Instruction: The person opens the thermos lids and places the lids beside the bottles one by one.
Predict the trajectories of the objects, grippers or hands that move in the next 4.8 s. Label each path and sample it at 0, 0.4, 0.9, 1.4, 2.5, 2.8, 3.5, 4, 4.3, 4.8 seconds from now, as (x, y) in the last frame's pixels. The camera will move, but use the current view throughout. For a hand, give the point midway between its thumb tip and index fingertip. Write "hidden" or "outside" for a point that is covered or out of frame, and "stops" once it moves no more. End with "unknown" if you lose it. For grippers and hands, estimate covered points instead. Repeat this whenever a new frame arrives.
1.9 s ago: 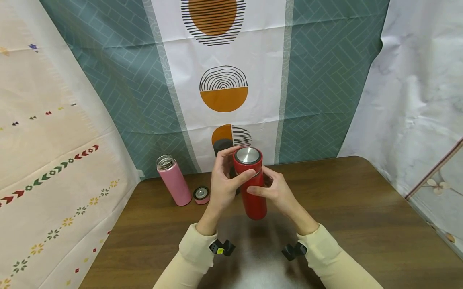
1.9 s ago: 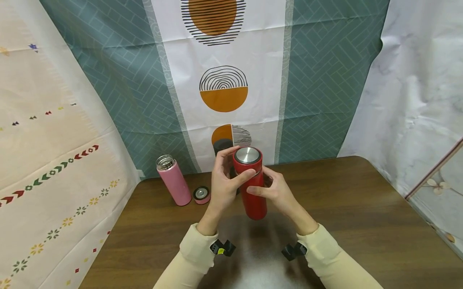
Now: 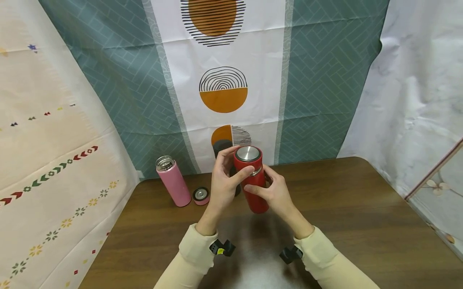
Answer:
red thermos bottle: (255, 191) (256, 188) (258, 188) (259, 187) (261, 180) (264, 177) (271, 171) (278, 170) (281, 170) (302, 163)
red thermos lid with steel top: (248, 158) (249, 158) (250, 157) (254, 158) (237, 150) (235, 151) (242, 157) (249, 163) (251, 165) (265, 171)
left hand: (243, 156) (245, 156) (246, 155) (248, 156) (232, 146) (231, 147) (240, 155) (247, 161) (250, 165) (267, 171)
right hand: (246, 175) (247, 174) (249, 174) (252, 172) (255, 170) (258, 166) (267, 160) (273, 158) (277, 157) (300, 149)

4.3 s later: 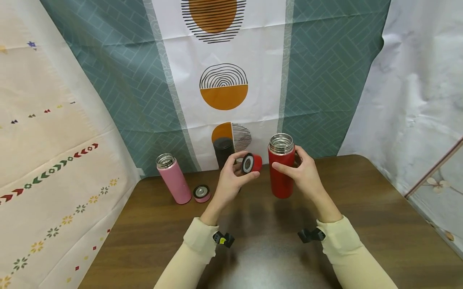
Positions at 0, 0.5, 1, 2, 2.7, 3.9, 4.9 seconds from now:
red thermos bottle: (281, 168) (302, 160) (322, 155) (326, 157) (326, 159) (321, 157) (321, 157)
red thermos lid with steel top: (252, 163) (265, 169) (285, 172) (301, 176) (304, 179) (301, 177) (301, 177)
left hand: (251, 162) (267, 168) (288, 170) (301, 175) (304, 176) (268, 162) (225, 158)
right hand: (278, 154) (300, 147) (321, 142) (325, 144) (327, 146) (299, 146) (265, 159)

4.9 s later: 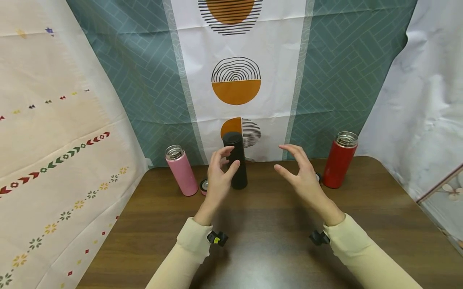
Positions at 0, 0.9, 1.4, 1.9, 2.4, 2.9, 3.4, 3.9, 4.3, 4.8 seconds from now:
black thermos bottle: (238, 167) (238, 167) (238, 167) (238, 167) (236, 167) (237, 167) (244, 172) (254, 179) (258, 184) (261, 192)
black thermos lid: (232, 139) (232, 139) (232, 139) (232, 139) (232, 139) (233, 139) (243, 141) (255, 149) (260, 155) (260, 160)
left hand: (235, 154) (226, 151) (229, 153) (231, 154) (233, 155) (236, 158) (245, 160) (256, 170) (260, 176) (262, 181)
right hand: (275, 157) (257, 152) (252, 150) (248, 146) unknown

